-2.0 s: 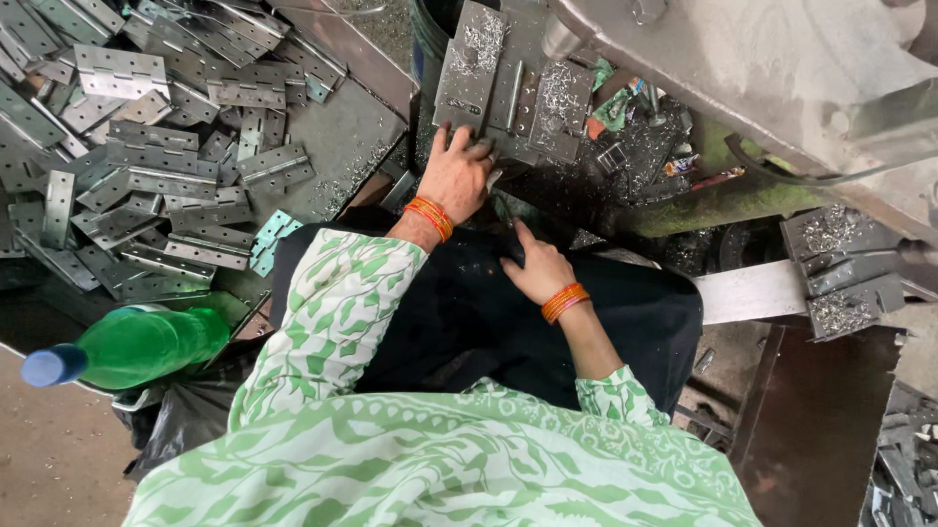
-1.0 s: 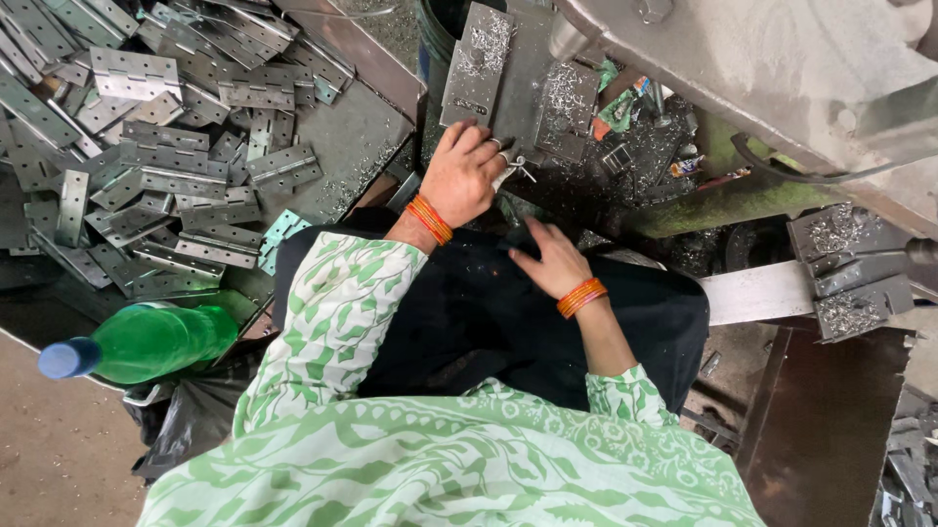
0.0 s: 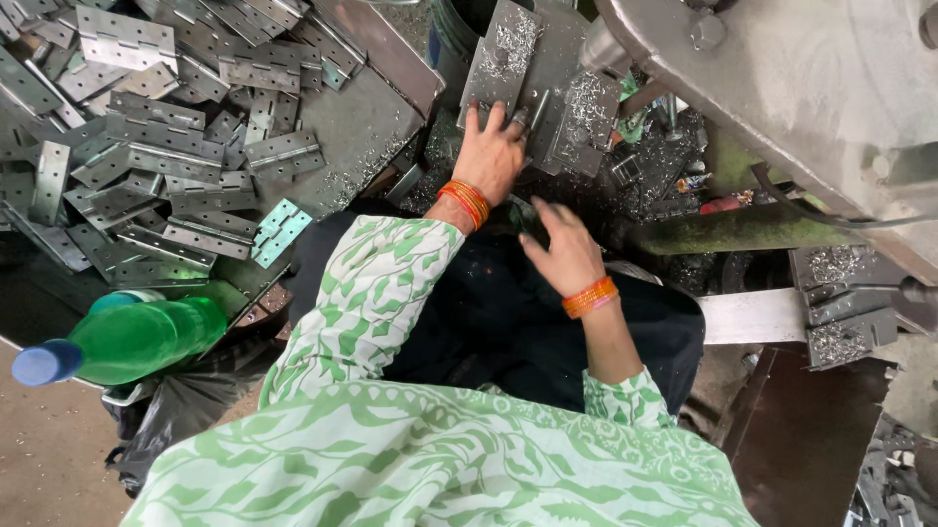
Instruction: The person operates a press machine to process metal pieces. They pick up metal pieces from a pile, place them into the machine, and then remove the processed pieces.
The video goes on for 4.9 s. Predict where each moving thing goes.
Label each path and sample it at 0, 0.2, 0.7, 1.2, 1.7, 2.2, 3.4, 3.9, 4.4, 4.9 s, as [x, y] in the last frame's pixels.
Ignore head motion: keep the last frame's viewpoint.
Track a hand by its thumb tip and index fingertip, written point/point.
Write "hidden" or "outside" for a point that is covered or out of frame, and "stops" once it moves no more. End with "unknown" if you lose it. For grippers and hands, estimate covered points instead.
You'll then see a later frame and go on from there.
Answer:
steel butt hinge: [538, 114] [537, 102] [542, 94] [547, 86] [553, 80] [551, 67] [551, 58] stops
steel butt hinge: [284, 155] [284, 155] [284, 155] [284, 155] [284, 155] [284, 155] [284, 155] [321, 141] [525, 136] [524, 119]
steel butt hinge: [271, 117] [271, 117] [271, 117] [271, 117] [271, 117] [271, 117] [266, 153] stops
press lever with cloth-wrapped handle: [522, 217] [517, 235] [522, 239] [512, 247] [509, 255] [505, 255] [501, 249] [511, 244] [516, 238] [515, 246]
left hand: [513, 159]/[514, 143] [516, 149]/[513, 140] [519, 139]/[518, 127] [526, 127]/[524, 117] [525, 128]/[523, 112] [528, 122]/[524, 107] [301, 198]/[284, 166] [312, 151]/[309, 117] [514, 156]/[507, 142] [517, 150]/[513, 134]
right hand: [525, 237]/[538, 197] [512, 286]/[534, 236] [514, 282]/[533, 238] [503, 290]/[523, 241] [498, 298]/[516, 252] [499, 298]/[514, 250] [510, 285]/[517, 249] [513, 281]/[522, 245] [516, 278]/[526, 240] [507, 293]/[529, 244]

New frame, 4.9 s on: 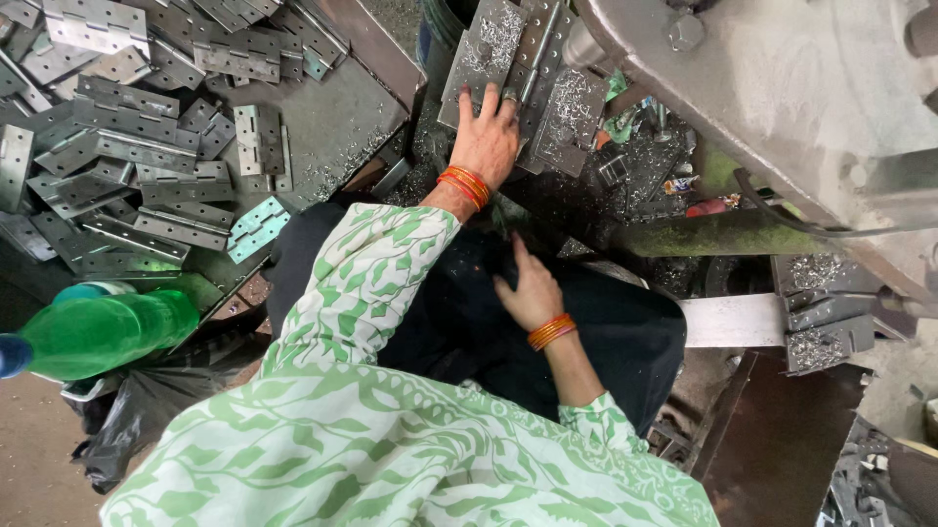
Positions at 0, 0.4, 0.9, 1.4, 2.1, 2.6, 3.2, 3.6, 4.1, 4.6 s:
steel butt hinge: [519, 105] [529, 104] [538, 86] [538, 79] [533, 73] [540, 74] [547, 50] [525, 94] [516, 134] [527, 142]
press lever with cloth-wrapped handle: [507, 234] [503, 244] [495, 249] [504, 230] [505, 226] [502, 245] [494, 244] [502, 229] [504, 230] [505, 221]
left hand: [511, 137]/[508, 122] [512, 136]/[511, 121] [524, 128]/[521, 111] [509, 126]/[508, 117] [515, 135]/[509, 118] [514, 122]/[515, 102] [520, 106]/[519, 95] [496, 152]/[497, 132] [487, 173]/[489, 154] [515, 131]/[516, 116]
right hand: [498, 280]/[521, 232] [494, 289]/[519, 239] [481, 294]/[504, 249] [495, 282]/[518, 229] [498, 272]/[517, 225] [492, 288]/[514, 238] [486, 290]/[508, 241] [494, 273]/[515, 225] [497, 271]/[518, 226] [542, 198]/[572, 159]

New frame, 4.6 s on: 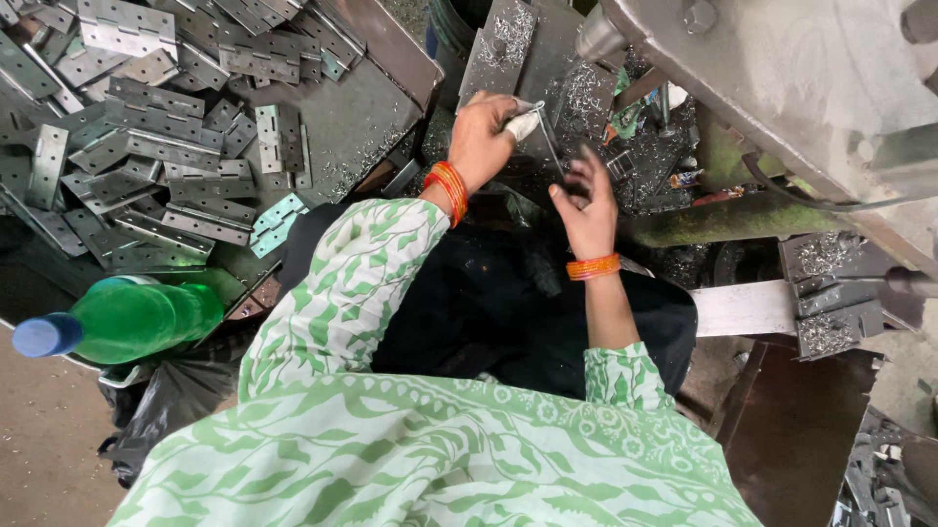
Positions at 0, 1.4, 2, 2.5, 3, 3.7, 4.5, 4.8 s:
steel butt hinge: [539, 132] [537, 98] [540, 76] [552, 69] [544, 54] stops
steel butt hinge: [278, 139] [278, 139] [278, 139] [278, 139] [278, 139] [278, 139] [266, 141] [381, 88]
press lever with cloth-wrapped handle: [517, 212] [509, 240] [505, 243] [507, 248] [506, 233] [496, 238] [505, 228] [508, 225]
left hand: [526, 123]/[527, 109] [515, 139]/[515, 125] [519, 120]/[518, 108] [521, 115]/[520, 101] [523, 111]/[520, 96] [327, 114]/[311, 93] [266, 153]/[246, 128] [370, 90]/[379, 27]
right hand: [554, 189]/[583, 149] [500, 286]/[522, 237] [500, 288]/[519, 237] [493, 287]/[514, 243] [499, 277]/[514, 232] [502, 280]/[511, 234] [504, 276]/[514, 225] [507, 272]/[517, 222]

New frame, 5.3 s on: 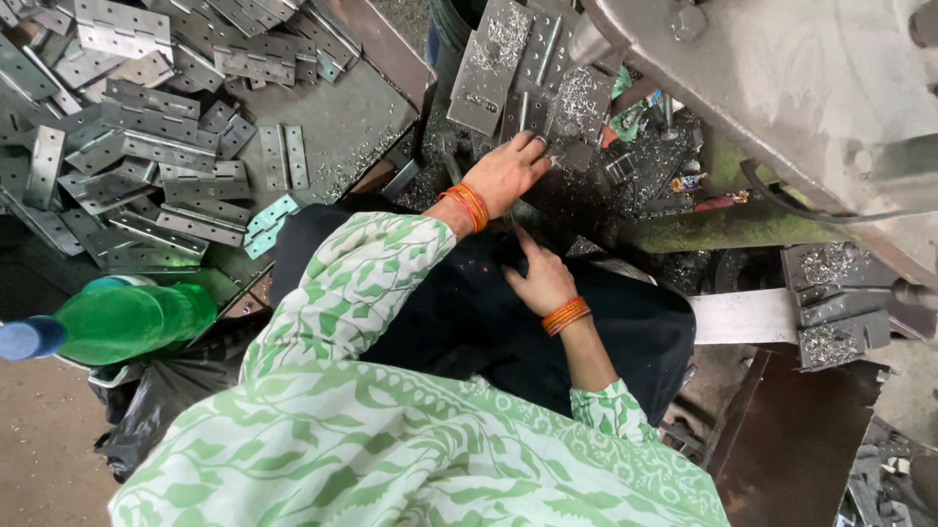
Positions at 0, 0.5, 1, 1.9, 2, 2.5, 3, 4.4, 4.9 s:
steel butt hinge: [525, 120] [518, 114] [522, 103] [529, 110] [532, 107] [540, 89] [542, 68] [491, 130] [498, 143]
press lever with cloth-wrapped handle: [510, 230] [510, 225] [501, 238] [504, 244] [510, 234] [498, 251] [492, 250] [485, 243] [496, 233]
left hand: [525, 176]/[544, 159] [505, 144]/[502, 131] [511, 138]/[508, 125] [511, 141]/[509, 126] [515, 139]/[511, 127] [518, 126]/[520, 111] [519, 111]/[519, 98] [475, 180]/[476, 158] [475, 180]/[481, 160]
right hand: [504, 268]/[519, 220] [503, 270]/[521, 218] [492, 279]/[515, 231] [496, 290]/[520, 237] [507, 275]/[526, 230] [490, 293]/[512, 245] [483, 290]/[503, 246] [479, 294]/[496, 244] [487, 284]/[505, 239]

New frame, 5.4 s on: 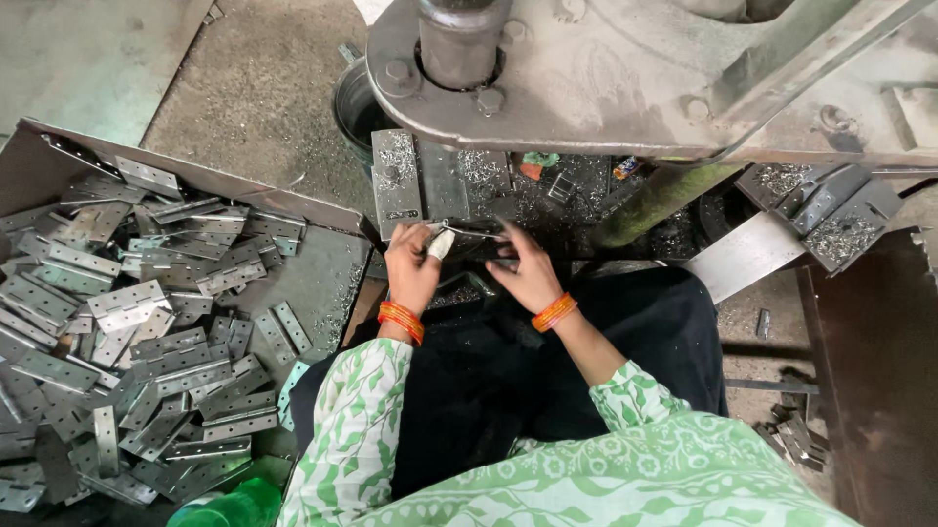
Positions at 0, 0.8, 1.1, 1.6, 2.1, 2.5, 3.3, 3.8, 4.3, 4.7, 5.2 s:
steel butt hinge: [466, 231] [438, 193] [432, 186] [431, 177] [425, 164] [425, 152] [421, 140] [400, 148] stops
steel butt hinge: [283, 332] [283, 332] [283, 332] [283, 332] [283, 332] [283, 332] [283, 332] [283, 332] [294, 319] [304, 314] [370, 199]
left hand: [446, 241]/[435, 233] [459, 237]/[443, 212] [450, 223]/[440, 208] [446, 212]/[439, 201] [445, 195]/[438, 187] [444, 181]/[437, 174] [447, 182]/[438, 168] [324, 244]/[308, 226] [301, 331]/[282, 319] [297, 319]/[274, 305] [368, 213]/[354, 173]
right hand: [491, 269]/[501, 220] [477, 253]/[469, 222] [497, 329]/[495, 280] [499, 325]/[496, 280] [495, 335]/[490, 286] [499, 336]/[493, 289] [492, 338]/[485, 293] [499, 325]/[489, 288] [494, 319]/[486, 286] [494, 316]/[487, 282] [491, 311]/[484, 275]

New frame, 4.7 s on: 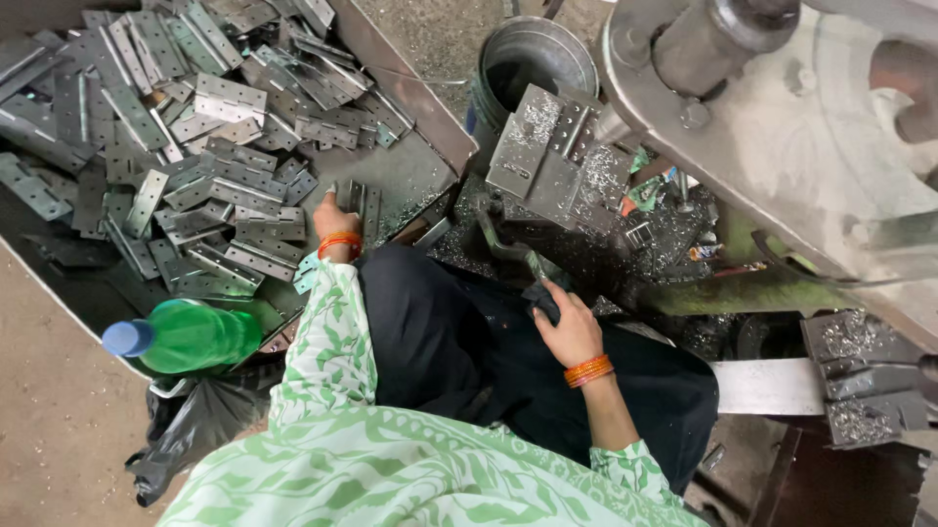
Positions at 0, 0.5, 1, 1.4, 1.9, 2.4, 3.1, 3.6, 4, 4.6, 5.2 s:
steel butt hinge: [356, 208] [503, 142] [552, 172] [559, 161] [564, 161] [558, 164] [573, 143] [572, 144] [578, 145] [577, 126] [580, 116]
press lever with cloth-wrapped handle: [536, 272] [540, 265] [543, 269] [544, 268] [536, 281] [528, 291] [533, 286] [543, 271] [534, 288] [526, 285] [521, 286]
left hand: [345, 209]/[332, 184] [484, 154]/[497, 111] [536, 204]/[536, 186] [547, 186]/[544, 178] [552, 187]/[549, 173] [550, 192]/[546, 183] [551, 176]/[551, 168] [550, 183]/[546, 175] [554, 177]/[551, 169] [555, 170]/[552, 162] [556, 162]/[557, 148]
right hand: [535, 310]/[545, 277] [536, 304]/[547, 270] [534, 303]/[548, 268] [533, 312]/[560, 266] [526, 321]/[550, 277] [518, 326]/[543, 285] [524, 321]/[545, 279] [536, 307]/[556, 266] [524, 326]/[547, 282] [517, 325]/[540, 284] [512, 323]/[535, 285]

